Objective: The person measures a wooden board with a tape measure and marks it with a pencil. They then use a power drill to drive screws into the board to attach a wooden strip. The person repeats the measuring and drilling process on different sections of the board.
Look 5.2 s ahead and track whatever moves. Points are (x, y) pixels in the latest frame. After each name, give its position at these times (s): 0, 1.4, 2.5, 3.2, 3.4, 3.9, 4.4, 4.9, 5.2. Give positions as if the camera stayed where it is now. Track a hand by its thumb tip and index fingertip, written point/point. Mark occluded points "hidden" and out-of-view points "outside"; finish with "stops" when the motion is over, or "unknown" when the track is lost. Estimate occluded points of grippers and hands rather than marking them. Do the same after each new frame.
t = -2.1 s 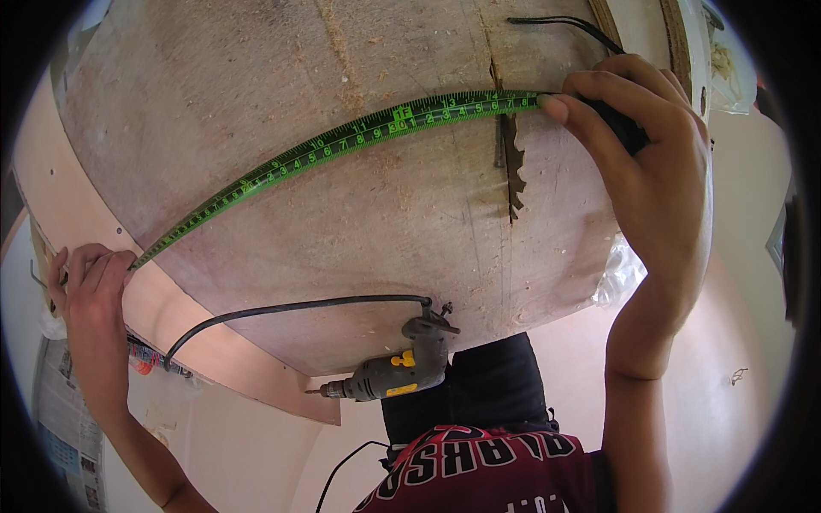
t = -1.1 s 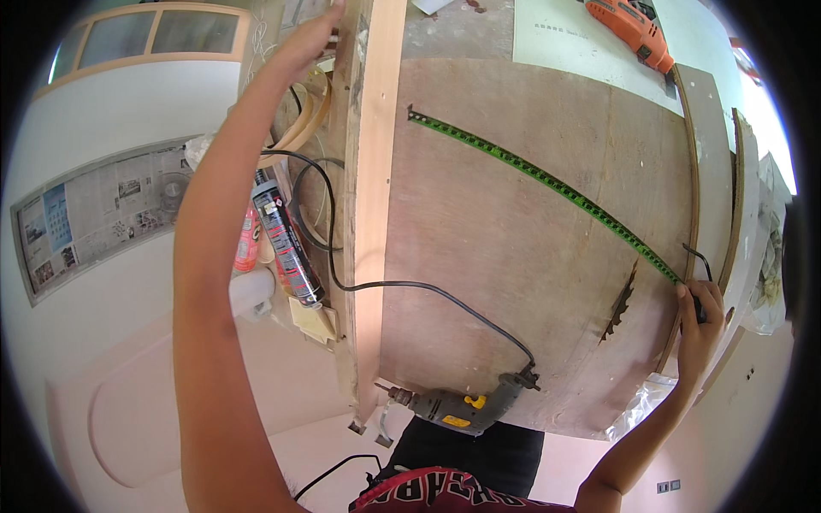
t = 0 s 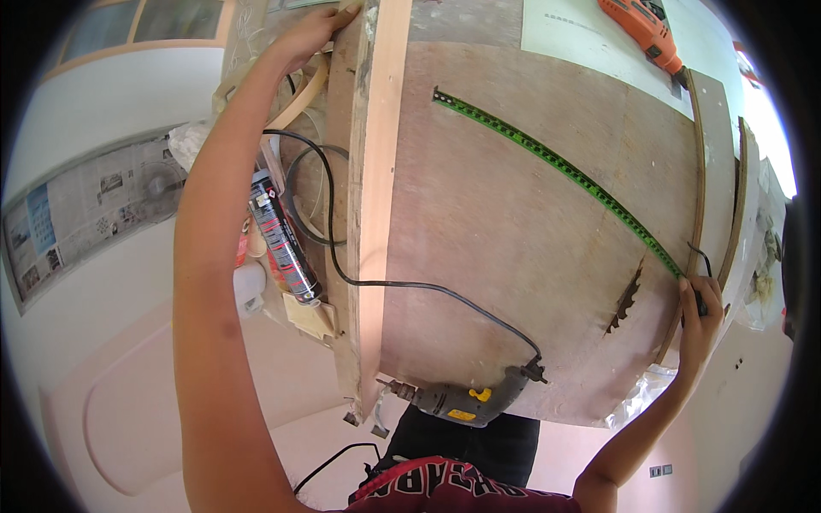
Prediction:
green tape measure with black case: (699, 300) (674, 299) (673, 300) (673, 299) (684, 309) (671, 385) (669, 383) (653, 354) (643, 348)
long L-shaped wooden fence board: (372, 160) (396, 241) stops
left hand: (344, 15)/(348, 18) (403, 197)/(411, 188) (377, 192)/(383, 181) (375, 193)/(381, 183) (369, 188)/(377, 175) (417, 271)/(443, 260) (402, 305)/(405, 283) (386, 266)/(393, 252) (371, 260)/(378, 244)
right hand: (686, 281)/(688, 285) (655, 280)/(668, 275) (652, 283)/(665, 277) (651, 284)/(664, 277) (663, 287)/(674, 278) (677, 363)/(682, 356) (657, 369)/(664, 365) (637, 342)/(648, 338) (625, 342)/(632, 342)

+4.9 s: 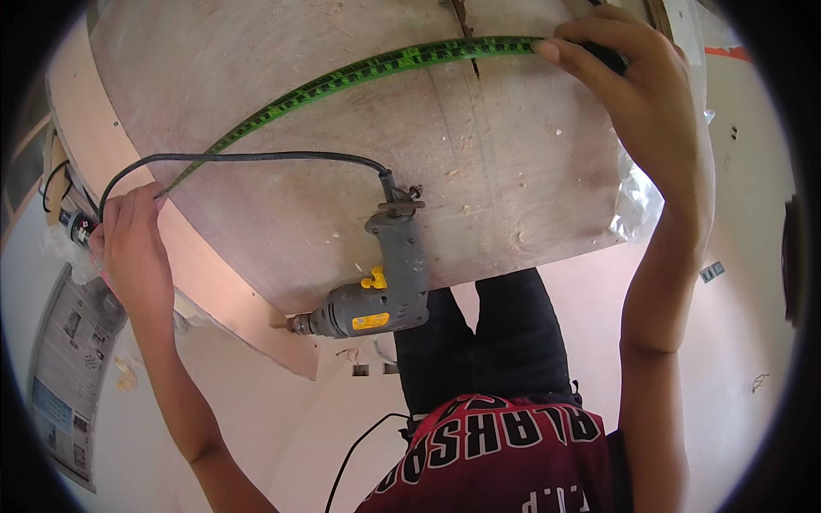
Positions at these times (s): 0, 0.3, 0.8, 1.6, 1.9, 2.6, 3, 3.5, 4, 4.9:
green tape measure with black case: (603, 56) (572, 61) (568, 55) (572, 53) (572, 51) (572, 52) (573, 51) (570, 46) (575, 51) (673, 182)
left hand: (155, 202)/(155, 185) (147, 207)/(148, 189) (146, 209)/(145, 189) (148, 211)/(146, 193) (149, 209)/(148, 189) (149, 214)/(147, 193) (149, 216)/(147, 192) (150, 216)/(147, 198) (149, 215)/(146, 197) (225, 344)/(191, 323)
right hand: (553, 51)/(574, 44) (521, 56)/(542, 56) (525, 53)/(538, 44) (523, 53)/(536, 47) (523, 52)/(536, 44) (525, 51)/(537, 45) (521, 53)/(537, 45) (527, 54)/(538, 44) (533, 48)/(544, 40) (654, 167)/(658, 129)

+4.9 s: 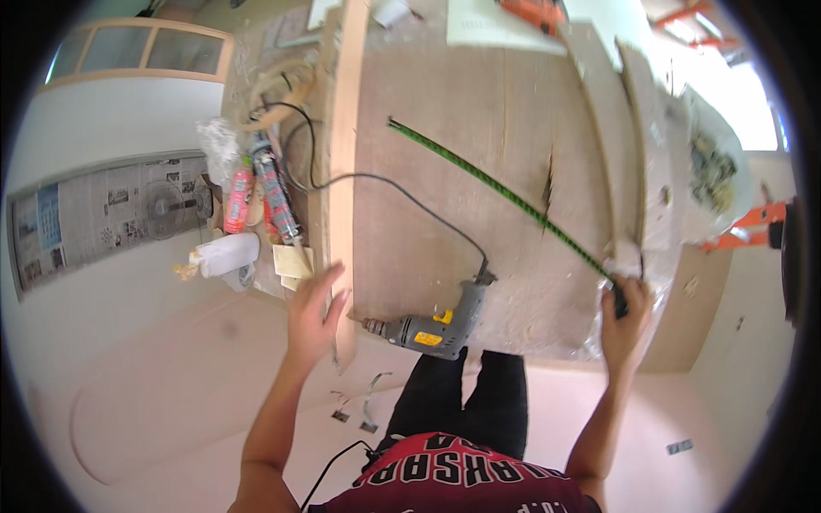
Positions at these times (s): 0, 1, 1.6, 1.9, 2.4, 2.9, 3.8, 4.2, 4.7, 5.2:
green tape measure with black case: (618, 300) (584, 310) (580, 328) stops
grey and yellow power drill: (434, 333) (434, 333) (432, 322) (432, 338) (404, 373) (361, 339) (331, 300) (321, 283) (317, 278) (280, 302)
left hand: (343, 293)/(340, 266) (354, 393)/(360, 384) (368, 354)/(369, 347) (372, 360)/(360, 340) (355, 304)/(382, 298) (335, 270)/(345, 279) (349, 249)/(352, 254) (335, 248)/(344, 247) (341, 245)/(349, 240) (340, 261)/(355, 254)
right hand: (612, 294)/(619, 277) (579, 305)/(597, 283) (484, 320)/(449, 293) (485, 350)/(457, 312) (461, 392)/(443, 349) (417, 357)/(362, 315) (347, 329)/(317, 286) (326, 315)/(332, 283) (309, 315)/(315, 295) (293, 330)/(299, 295)

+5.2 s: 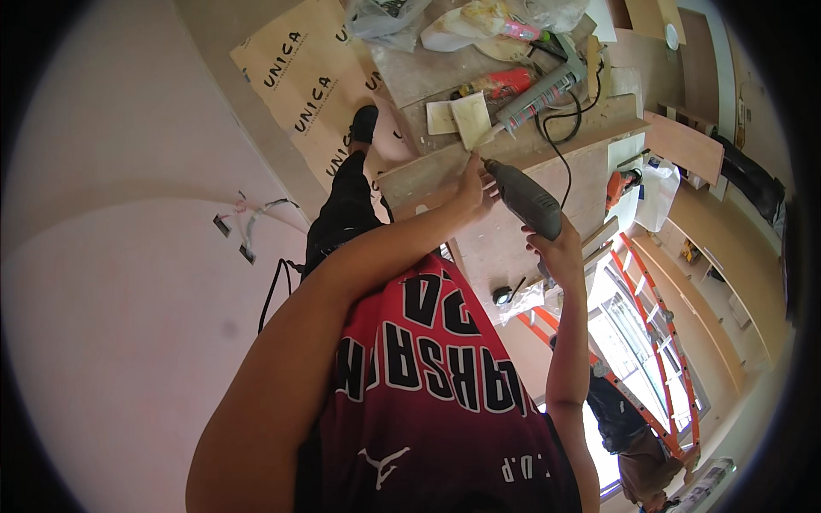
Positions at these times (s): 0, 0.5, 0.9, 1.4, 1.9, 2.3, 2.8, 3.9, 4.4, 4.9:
grey and yellow power drill: (526, 200) (559, 246) (582, 256) (567, 256) (563, 239) (551, 221) (525, 238) stops
long L-shaped wooden fence board: (532, 147) (532, 147) (523, 145) (529, 143) (534, 143) (533, 138) (532, 144) (525, 191) (528, 203) (527, 206)
left hand: (477, 152)/(494, 167) (428, 152)/(412, 133) (422, 162)/(405, 148) (423, 164)/(409, 151) (415, 171)/(410, 156) (408, 156)/(392, 157) (423, 161)/(399, 158) (427, 201)/(410, 204) (485, 198)/(473, 192) (476, 189)/(471, 186)
right hand: (535, 240)/(536, 212) (551, 283)/(557, 260) (564, 270)/(567, 256) (551, 272)/(553, 259) (548, 251)/(549, 238) (540, 231)/(538, 224) (568, 133)/(577, 137) (564, 183)/(573, 180) (569, 194)/(579, 190) (572, 197)/(581, 193)

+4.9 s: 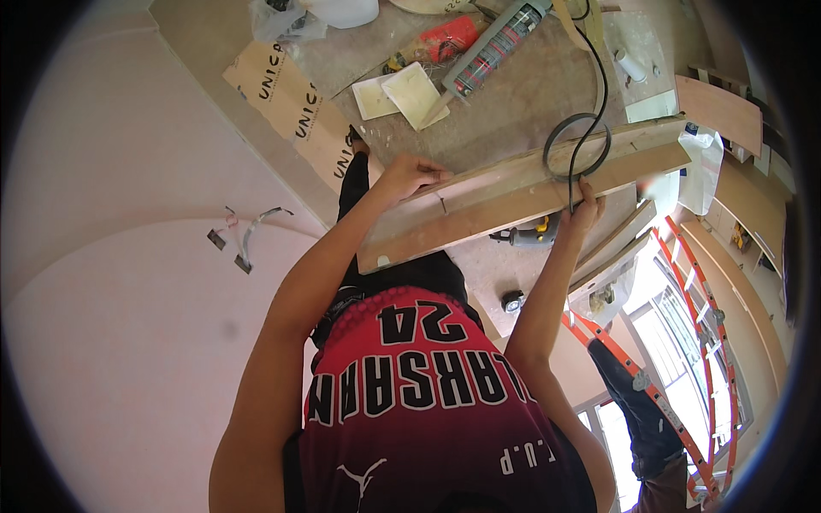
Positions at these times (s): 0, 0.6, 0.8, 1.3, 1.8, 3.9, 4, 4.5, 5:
long L-shaped wooden fence board: (526, 195) (524, 199) (527, 195) (515, 188) (509, 170) (508, 127) (502, 131) (514, 142) (507, 142)
grey caulking gun: (496, 49) (496, 49) (496, 49) (496, 49) (487, 42) (477, 39) (477, 39) (485, 49) (479, 48)
pale yellow square scraper: (414, 95) (414, 95) (414, 95) (426, 91) (394, 58) (389, 62) stops
bottle with red label: (444, 41) (444, 41) (444, 41) (444, 41) (440, 24) stops
coil of beige edge banding: (580, 26) (580, 26) (580, 26) (580, 26) (580, 26) (580, 26) (580, 26) (563, 6) outside
left hand: (447, 179)/(445, 176) (421, 143)/(430, 150) (420, 151)/(421, 120) (430, 128)/(441, 90) (401, 84)/(412, 48) (363, 184)/(356, 189) stops
right hand: (583, 179)/(595, 173) (584, 182)/(594, 175) (582, 180)/(595, 173) (577, 170)/(592, 163) (571, 155)/(586, 147) (603, 43)/(611, 26) (588, 47)/(594, 32) (580, 26)/(590, 19) outside

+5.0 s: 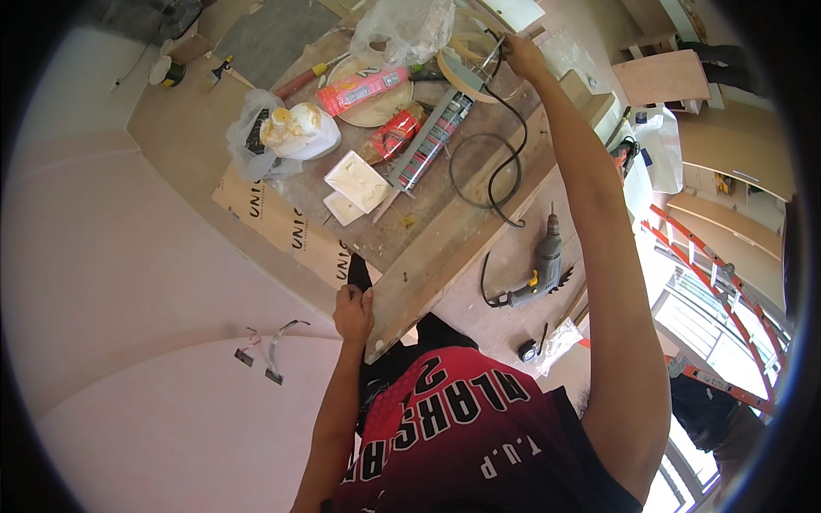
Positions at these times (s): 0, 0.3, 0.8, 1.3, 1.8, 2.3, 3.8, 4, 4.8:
long L-shaped wooden fence board: (481, 215) (478, 216) (484, 206) (490, 200) (487, 203) (485, 216) (469, 195) (467, 185) (461, 196)
left hand: (370, 291)/(362, 294) (370, 289)/(363, 293) (365, 290)/(359, 295) (367, 289)/(360, 295) (368, 291)/(362, 297) (361, 287)/(354, 292) (359, 272)/(355, 268) (366, 282)/(357, 268) (368, 278)/(359, 274)
right hand: (508, 50)/(503, 39) (494, 34)/(492, 16) (580, 155)/(569, 152) (599, 120)/(575, 102) (603, 94)/(581, 83) (602, 114)/(594, 109) (575, 116)/(583, 109) (541, 146)/(568, 144) (507, 173)/(541, 160)

